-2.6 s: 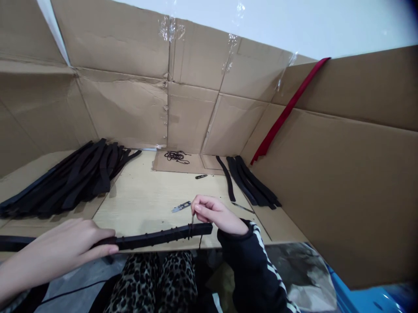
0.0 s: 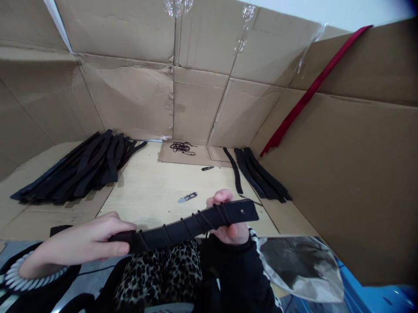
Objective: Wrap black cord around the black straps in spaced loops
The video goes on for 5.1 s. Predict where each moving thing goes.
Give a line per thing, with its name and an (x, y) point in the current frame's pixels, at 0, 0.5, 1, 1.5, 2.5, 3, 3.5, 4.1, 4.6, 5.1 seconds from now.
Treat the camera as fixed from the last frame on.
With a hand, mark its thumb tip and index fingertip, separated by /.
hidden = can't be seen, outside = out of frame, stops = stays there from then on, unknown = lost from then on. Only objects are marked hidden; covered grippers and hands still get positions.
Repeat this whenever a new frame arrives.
long curved black strap: (167, 236) (169, 234) (188, 226) (187, 215) (194, 138) (198, 136) (200, 135) (199, 135) (197, 138) (196, 138)
black wrapping cord: (193, 226) (194, 224) (172, 232) (167, 229) (192, 148) (195, 143) stops
left hand: (131, 242)/(134, 238) (140, 244)/(130, 261) (155, 239)/(137, 254) (165, 225)/(176, 230) (197, 146)/(201, 151) (192, 139)/(200, 148) (201, 144)/(198, 149) (199, 141)/(199, 148) (195, 138)/(200, 146) (193, 137)/(198, 148)
right hand: (231, 231)/(209, 200) (227, 219)/(211, 191) (183, 246)/(171, 213) (174, 239)/(160, 214) (197, 137)/(189, 131) (199, 138)/(197, 137) (201, 134)/(199, 140) (201, 134)/(197, 138) (201, 135)/(199, 139) (202, 136)/(203, 135)

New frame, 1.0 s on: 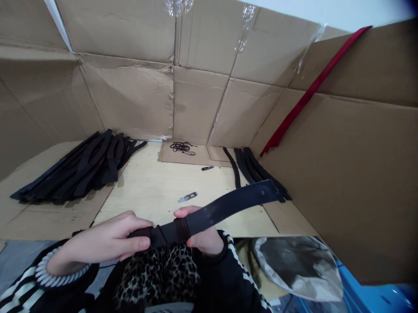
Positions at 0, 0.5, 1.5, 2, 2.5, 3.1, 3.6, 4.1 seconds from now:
long curved black strap: (189, 226) (188, 215) (195, 138) (199, 136) (201, 135) (199, 135) (197, 138) (197, 138)
black wrapping cord: (173, 231) (169, 229) (193, 148) (196, 143) stops
left hand: (157, 238)/(138, 254) (166, 224)/(177, 230) (198, 146)/(202, 151) (193, 139)/(200, 148) (202, 144)/(198, 149) (200, 141)/(200, 147) (195, 138)/(200, 146) (193, 137)/(198, 148)
right hand: (185, 246)/(172, 213) (175, 238)/(161, 213) (198, 137)/(190, 131) (200, 138)/(197, 136) (202, 134)/(200, 140) (201, 134)/(198, 138) (202, 135)/(199, 139) (203, 136)/(203, 135)

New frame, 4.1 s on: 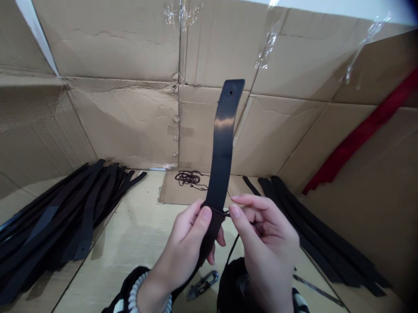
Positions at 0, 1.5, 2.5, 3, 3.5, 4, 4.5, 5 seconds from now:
long curved black strap: (215, 202) (207, 198) (202, 196) (206, 197) (200, 199) (202, 198) stops
black wrapping cord: (219, 214) (221, 213) (223, 214) (225, 215) (223, 221) (224, 227) (213, 223) (209, 214)
left hand: (209, 204)/(219, 222) (200, 199)/(207, 212) (211, 207)/(204, 213) (206, 205)/(208, 224) (196, 196)/(205, 224) (189, 201)/(199, 224) (196, 202)/(210, 214) (197, 203)/(210, 215)
right hand: (230, 205)/(230, 201) (242, 213)/(239, 222) (250, 218)/(250, 229) (256, 218)/(255, 229) (254, 232)/(256, 243) (262, 237)/(265, 259) (207, 252)/(204, 199) (210, 209)/(205, 198)

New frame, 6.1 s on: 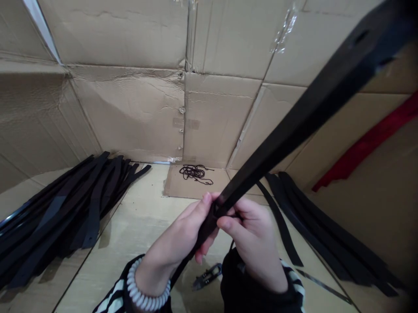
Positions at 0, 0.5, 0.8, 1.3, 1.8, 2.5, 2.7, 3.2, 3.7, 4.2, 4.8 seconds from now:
long curved black strap: (227, 197) (215, 195) (228, 194) (218, 200) (214, 200) (222, 202) (224, 197) (231, 205) (229, 195) (229, 199) (227, 211)
black wrapping cord: (212, 217) (208, 215) (217, 215) (208, 215) (208, 221) (211, 223) (213, 217) (217, 228) (218, 213) (218, 215) (212, 232)
left hand: (208, 191)/(226, 222) (203, 186)/(215, 221) (209, 190)/(226, 222) (200, 185)/(212, 229) (202, 185)/(222, 236) (204, 187)/(229, 223) (207, 186)/(229, 218) (213, 197)/(227, 222) (211, 190)/(222, 222) (211, 192)/(229, 229) (205, 188)/(224, 240)
right hand: (210, 215)/(203, 203) (204, 206)/(204, 204) (209, 199)/(220, 210) (204, 207)/(213, 209) (208, 210)/(203, 205) (209, 226)/(214, 215) (218, 206)/(221, 213) (225, 222)/(209, 202) (212, 207)/(216, 198) (207, 215)/(220, 209) (216, 232)/(213, 223)

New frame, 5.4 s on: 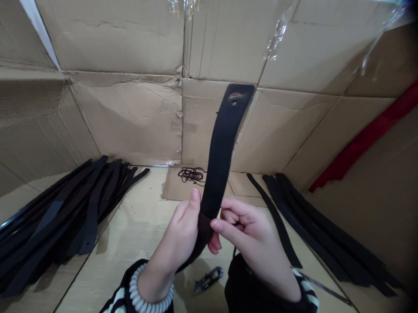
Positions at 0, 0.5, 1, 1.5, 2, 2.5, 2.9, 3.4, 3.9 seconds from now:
long curved black strap: (211, 205) (219, 200) (220, 203) (230, 201) (242, 207) (235, 198) (220, 190) (221, 197) (223, 195)
black wrapping cord: (205, 226) (211, 215) (209, 224) (217, 213) (221, 216) (217, 213) (218, 205) (216, 216) (211, 215)
left hand: (197, 186)/(215, 226) (201, 189)/(222, 226) (198, 193)/(227, 222) (204, 194)/(232, 209) (234, 229)/(232, 193) (229, 222)/(218, 197) (215, 196)/(224, 204) (208, 197)/(224, 212) (207, 189)/(217, 215)
right hand: (208, 217)/(202, 209) (201, 216)/(210, 198) (209, 220)/(208, 219) (203, 220)/(216, 205) (227, 219)/(232, 198) (226, 209)/(219, 187) (222, 197)/(222, 194) (218, 209)/(204, 198) (211, 207)/(203, 194)

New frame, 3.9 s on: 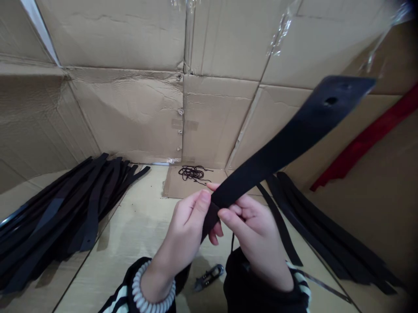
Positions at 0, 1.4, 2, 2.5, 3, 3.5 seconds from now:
long curved black strap: (225, 193) (219, 185) (211, 199) (211, 198) (215, 204) (222, 187)
black wrapping cord: (213, 213) (212, 201) (208, 219) (208, 217) (214, 224) (221, 205)
left hand: (209, 187)/(218, 213) (209, 186)/(213, 206) (201, 186)/(221, 223) (201, 188)/(217, 218) (196, 188)/(209, 253) (217, 193)/(225, 213)
right hand: (213, 205)/(205, 192) (215, 195)/(222, 204) (210, 200)/(209, 205) (218, 205)/(229, 223) (219, 205)/(220, 210) (225, 198)/(225, 204)

